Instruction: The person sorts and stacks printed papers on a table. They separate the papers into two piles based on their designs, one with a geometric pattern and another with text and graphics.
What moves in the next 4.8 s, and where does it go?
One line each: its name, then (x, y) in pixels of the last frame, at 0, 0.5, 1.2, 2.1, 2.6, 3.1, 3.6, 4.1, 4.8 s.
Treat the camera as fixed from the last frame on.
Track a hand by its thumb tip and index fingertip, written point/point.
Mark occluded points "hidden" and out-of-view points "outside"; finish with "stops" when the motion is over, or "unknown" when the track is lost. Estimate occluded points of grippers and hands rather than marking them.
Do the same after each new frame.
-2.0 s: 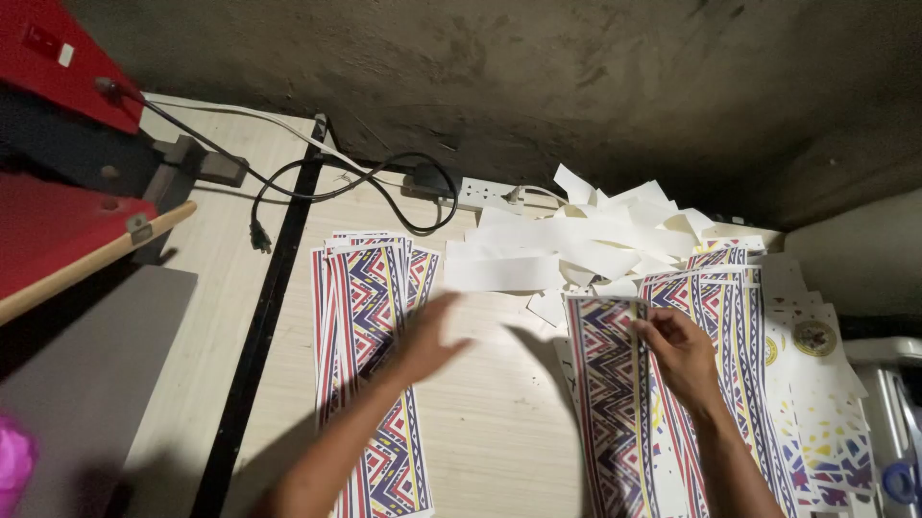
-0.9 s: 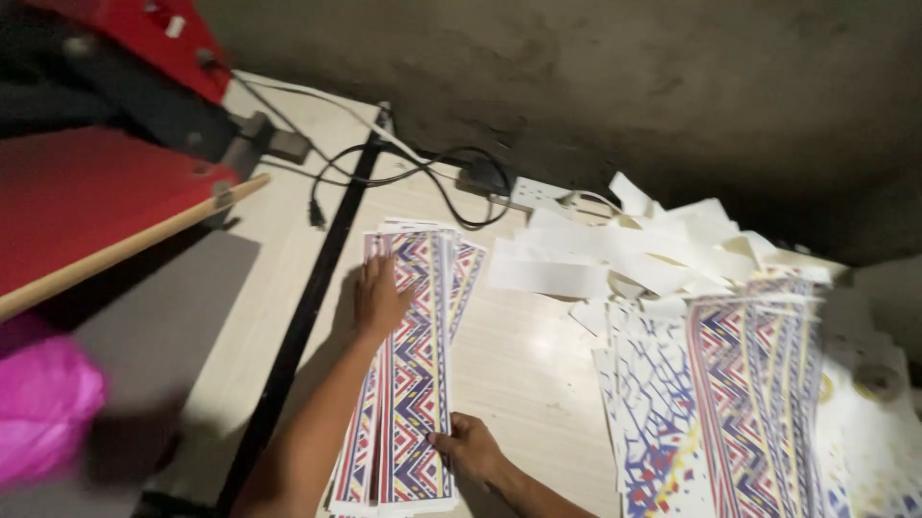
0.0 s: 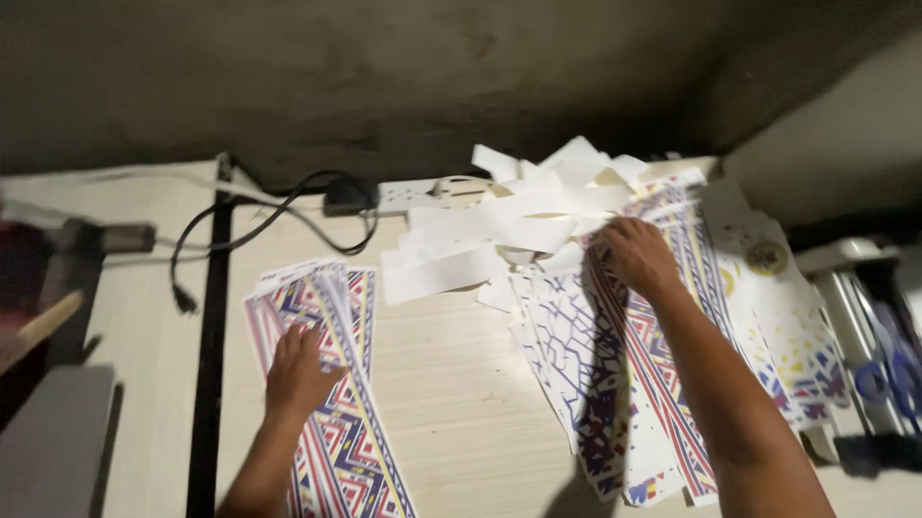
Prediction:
zigzag-patterned paper strip: (663, 360) (688, 360) (434, 349) (324, 422) stops
zigzag-patterned paper strip: hidden hidden (684, 348) (684, 348) (684, 348) (684, 348) (671, 355) (566, 328) (363, 420)
left hand: (343, 372)/(314, 330) (441, 349)/(427, 309) (369, 261)/(380, 265) (377, 388)/(367, 374) (528, 370)/(524, 361) (619, 308)/(611, 303) (640, 291)/(619, 304) (546, 271)/(548, 272) (299, 358)/(310, 353)
right hand: (610, 263)/(604, 232) (613, 262)/(607, 253) (486, 382)/(486, 381) (478, 445)/(475, 440) (633, 316)/(635, 306) (660, 238)/(652, 224) (693, 250)/(684, 246) (603, 391)/(599, 393) (418, 512)/(412, 505)

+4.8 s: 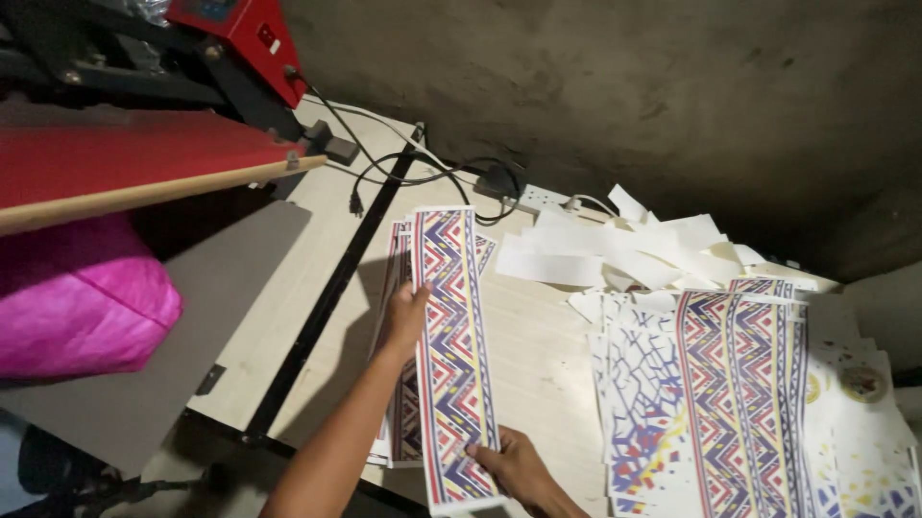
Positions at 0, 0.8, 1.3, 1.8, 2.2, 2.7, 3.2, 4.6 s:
zigzag-patterned paper strip: (452, 357) (427, 344) (431, 341) (427, 331) (427, 331) (427, 331) (427, 331) hidden
zigzag-patterned paper strip: (716, 410) (716, 410) (716, 410) (716, 410) (716, 410) (720, 417) (750, 423) (438, 325)
left hand: (429, 286)/(435, 288) (439, 333)/(433, 296) (442, 368)/(447, 307) (435, 365)/(444, 306) (442, 336)/(445, 315) (696, 363)/(686, 345) (719, 329)/(703, 337) (428, 290)/(405, 262)
right hand: (469, 448)/(463, 444) (428, 424)/(427, 424) (427, 428)/(429, 419) (530, 442)/(531, 432) (697, 365)/(701, 359) (736, 309)/(750, 303) (785, 315)/(775, 318) (448, 416)/(444, 427)

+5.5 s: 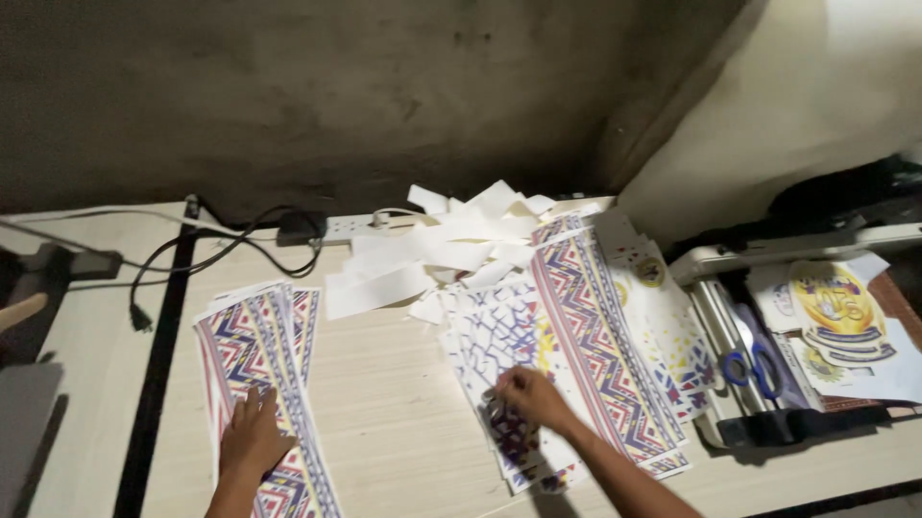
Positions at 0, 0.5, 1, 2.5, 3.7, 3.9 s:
zigzag-patterned paper strip: (605, 350) (605, 350) (600, 340) (289, 421) (266, 417) (266, 417)
left hand: (296, 437)/(273, 387) (493, 379)/(486, 359) (533, 325)/(514, 303) (260, 383)/(212, 363) (451, 375)/(445, 358) (531, 362)/(523, 347)
right hand: (501, 386)/(500, 385) (577, 251)/(588, 240) (585, 251)/(585, 254) (315, 467)/(316, 477) (575, 287)/(581, 277) (591, 259)/(592, 234)

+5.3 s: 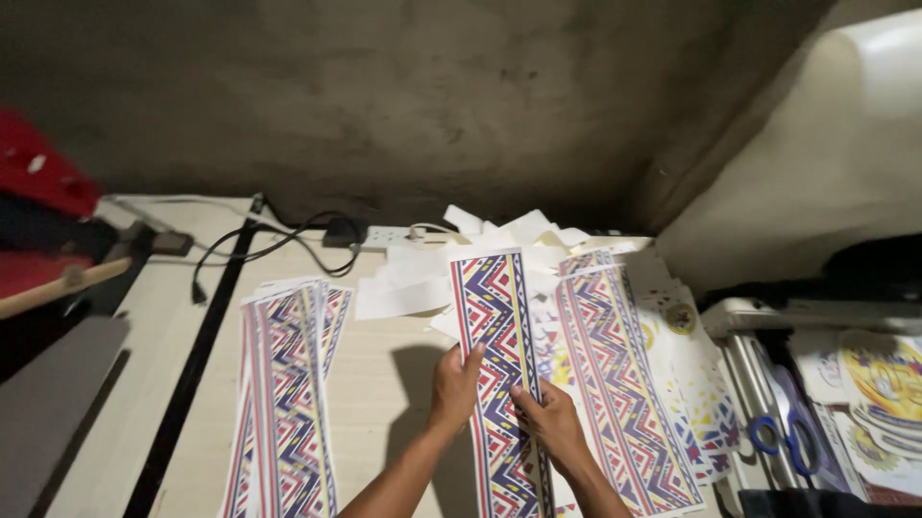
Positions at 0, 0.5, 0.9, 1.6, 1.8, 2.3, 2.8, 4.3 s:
zigzag-patterned paper strip: (503, 388) (361, 389) (313, 409) (274, 383) (274, 383) (274, 383) (274, 383) hidden
zigzag-patterned paper strip: (622, 388) (622, 388) (622, 388) (622, 388) (622, 388) (614, 370) (625, 377) (298, 397)
left hand: (481, 345)/(489, 356) (313, 333)/(317, 340) (298, 417)/(286, 385) (399, 387)/(395, 376) (470, 377)/(465, 364) (564, 358)/(558, 349) (584, 321)/(565, 294) (301, 422)/(298, 386)
right hand: (514, 387)/(510, 398) (380, 440)/(382, 452) (321, 455)/(328, 461) (546, 373)/(550, 369) (588, 323)/(597, 315) (603, 271)/(620, 251) (627, 282)/(622, 287) (326, 438)/(331, 444)

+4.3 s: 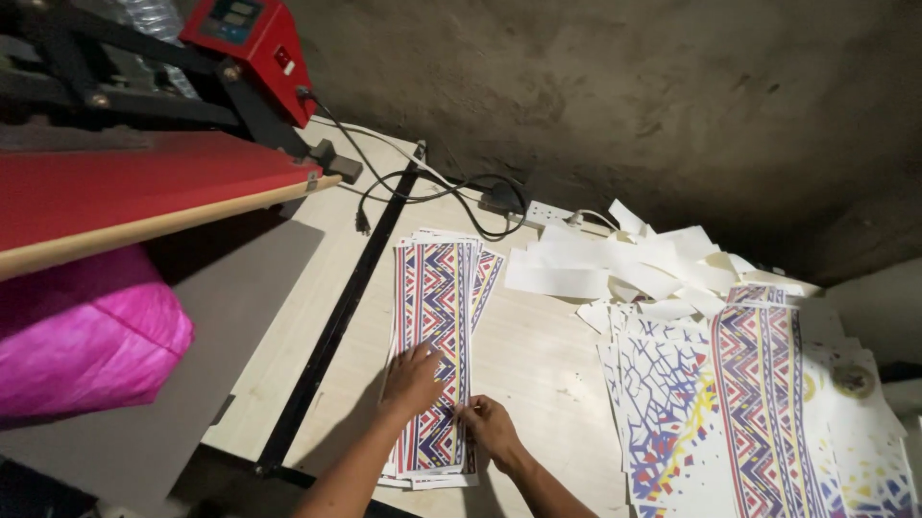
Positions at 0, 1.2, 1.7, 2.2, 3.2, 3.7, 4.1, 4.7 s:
zigzag-patterned paper strip: (436, 357) (422, 330) (422, 330) (422, 330) (422, 330) (422, 330) hidden hidden
zigzag-patterned paper strip: (764, 424) (764, 424) (770, 421) (755, 416) (722, 392) (470, 360) (433, 356) (428, 335)
left hand: (438, 382)/(440, 347) (667, 392)/(658, 381) (671, 373)/(659, 369) (681, 385)/(667, 384) (671, 350)/(666, 341) (439, 269)/(432, 283) (432, 359)/(425, 333) (459, 367)/(452, 351)
right hand: (459, 405)/(461, 412) (745, 328)/(783, 307) (765, 324)/(773, 321) (749, 320)/(762, 307) (769, 345)/(761, 325) (492, 423)/(484, 423) (445, 383)/(443, 390) (558, 425)/(554, 429)

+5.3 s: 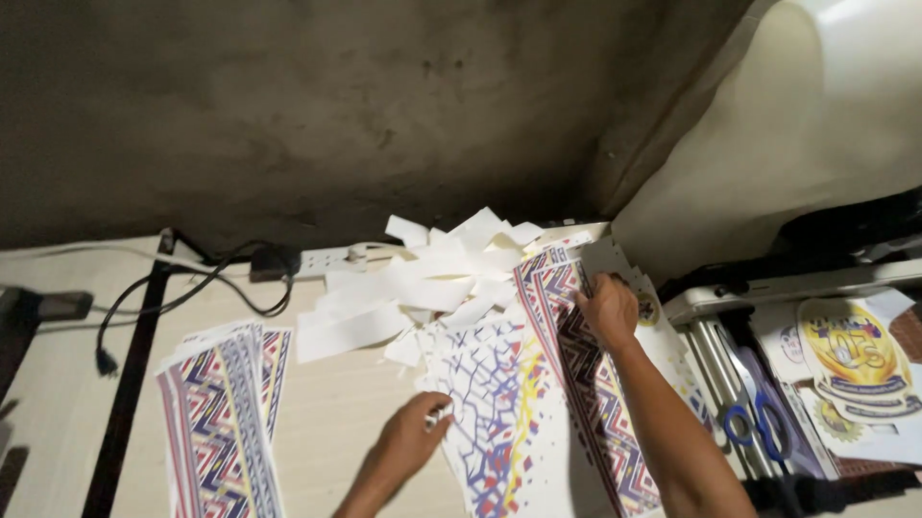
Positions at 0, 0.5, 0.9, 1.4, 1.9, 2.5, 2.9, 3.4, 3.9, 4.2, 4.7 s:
zigzag-patterned paper strip: (588, 388) (586, 376) (568, 392) (332, 412) (236, 482) (222, 470) stops
zigzag-patterned paper strip: hidden hidden hidden (580, 367) (580, 367) (580, 367) (580, 367) (580, 367) (584, 366) (581, 386) (411, 410)
left hand: (450, 419)/(446, 403) (507, 367)/(501, 352) (517, 350)/(518, 349) (253, 352)/(260, 367) (222, 473)/(202, 448) (270, 489)/(264, 472) (377, 443)/(376, 432) (451, 401)/(450, 397) (462, 385)/(460, 380) (508, 376)/(474, 327) (361, 359)/(368, 372)
right hand: (574, 294)/(594, 280) (579, 285)/(585, 286) (568, 317)/(561, 318) (396, 509)/(396, 508) outside outside (466, 409)/(469, 406) (546, 264)/(550, 240) (561, 262)/(560, 256) (563, 308)/(560, 299) (446, 418)/(445, 395)

